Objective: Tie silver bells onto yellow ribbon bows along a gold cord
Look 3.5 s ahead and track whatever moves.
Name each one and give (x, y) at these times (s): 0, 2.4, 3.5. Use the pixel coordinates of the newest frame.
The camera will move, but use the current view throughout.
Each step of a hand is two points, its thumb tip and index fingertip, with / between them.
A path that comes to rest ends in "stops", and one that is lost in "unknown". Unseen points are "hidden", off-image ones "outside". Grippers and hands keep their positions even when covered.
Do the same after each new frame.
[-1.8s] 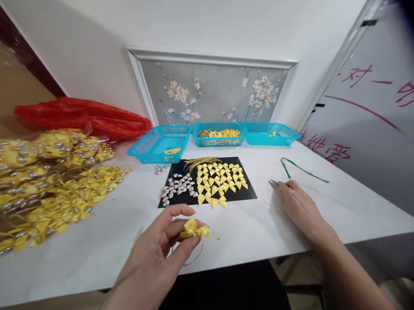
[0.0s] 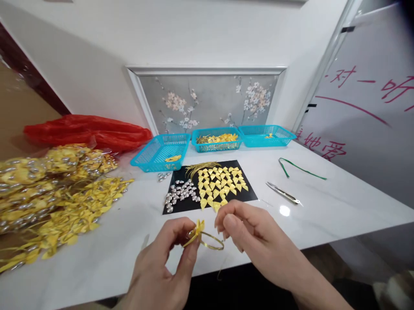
yellow bow with bell and gold cord loop: (197, 232) (195, 251) (185, 256)
left hand: (196, 236)/(194, 232) (193, 240)/(192, 253) (191, 255)/(177, 256)
right hand: (220, 214)/(218, 235) (201, 241)/(202, 254) (189, 234)/(193, 237)

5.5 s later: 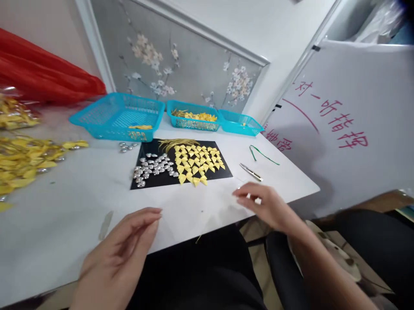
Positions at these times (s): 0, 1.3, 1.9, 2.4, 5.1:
needle with thread: (238, 189) hidden hidden (215, 203) (254, 200)

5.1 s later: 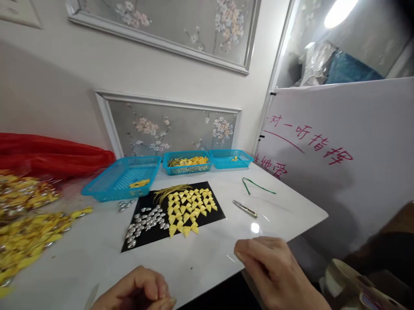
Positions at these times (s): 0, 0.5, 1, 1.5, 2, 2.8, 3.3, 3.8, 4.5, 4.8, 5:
yellow ribbon bow: (190, 229) (190, 229) (190, 229) (196, 226) (218, 234) (176, 268) (165, 269) (186, 261) (187, 280) (188, 285) (189, 286)
needle with thread: (234, 253) (278, 225) (288, 230) (300, 236) (234, 233) (209, 257) (184, 256) hidden hidden hidden hidden
right hand: (242, 251)/(241, 270) (281, 228)/(282, 227) unknown

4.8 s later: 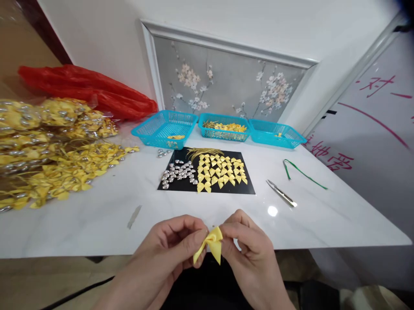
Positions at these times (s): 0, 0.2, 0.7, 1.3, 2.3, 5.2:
yellow ribbon bow: (210, 242) (211, 243) (211, 243) (213, 243) (210, 243) (202, 209)
left hand: (216, 230)/(209, 243) (215, 230)/(209, 244) (214, 231)/(209, 245) (216, 231)/(210, 245) (213, 230)/(207, 246) (198, 175)/(196, 169)
right hand: (219, 234)/(209, 247) (216, 236)/(211, 252) (216, 240)/(208, 253) (213, 237)/(209, 250) (215, 239)/(204, 250) (254, 223)/(243, 231)

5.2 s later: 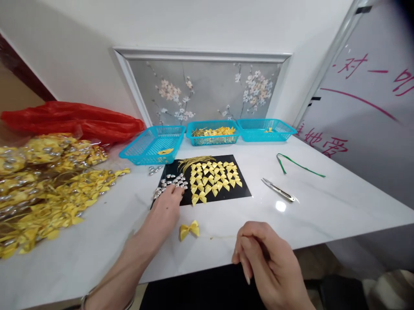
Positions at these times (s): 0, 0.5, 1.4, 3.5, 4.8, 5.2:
silver bell: hidden (188, 236) (187, 246) (191, 235) (185, 240) (186, 241)
needle with thread: (232, 237) (200, 242) (195, 240) (265, 240) (193, 237) (191, 240)
left hand: (190, 189)/(188, 183) (190, 229)/(186, 223) (194, 243)/(189, 237) (183, 221)/(187, 218) (180, 233)/(179, 230) (173, 237)/(179, 237)
right hand: (246, 235)/(236, 246) (213, 235)/(200, 245) (211, 238)/(195, 248) (295, 233)/(294, 235) (207, 244)/(189, 244) (207, 251)/(189, 249)

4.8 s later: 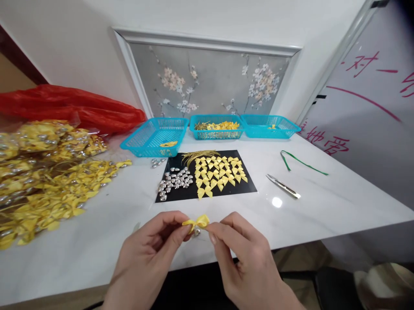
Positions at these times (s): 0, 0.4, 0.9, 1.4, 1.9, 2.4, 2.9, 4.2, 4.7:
yellow ribbon bow: (197, 223) (197, 227) (200, 228) (203, 228) (203, 231) (201, 233) (202, 239) (202, 249) (203, 250)
left hand: (191, 225)/(189, 222) (184, 228)/(190, 229) (185, 233)/(190, 233) (184, 236)/(193, 235) (187, 240)/(195, 236) (186, 235)/(198, 233) (184, 242)/(199, 238) unknown
right hand: (220, 235)/(201, 236) (220, 242)/(202, 240) (222, 244)/(204, 239) (222, 245)/(203, 243) (221, 242)/(203, 244) (225, 245)/(202, 239) (224, 243)/(202, 239) (219, 248)/(206, 262) (213, 251)/(210, 259)

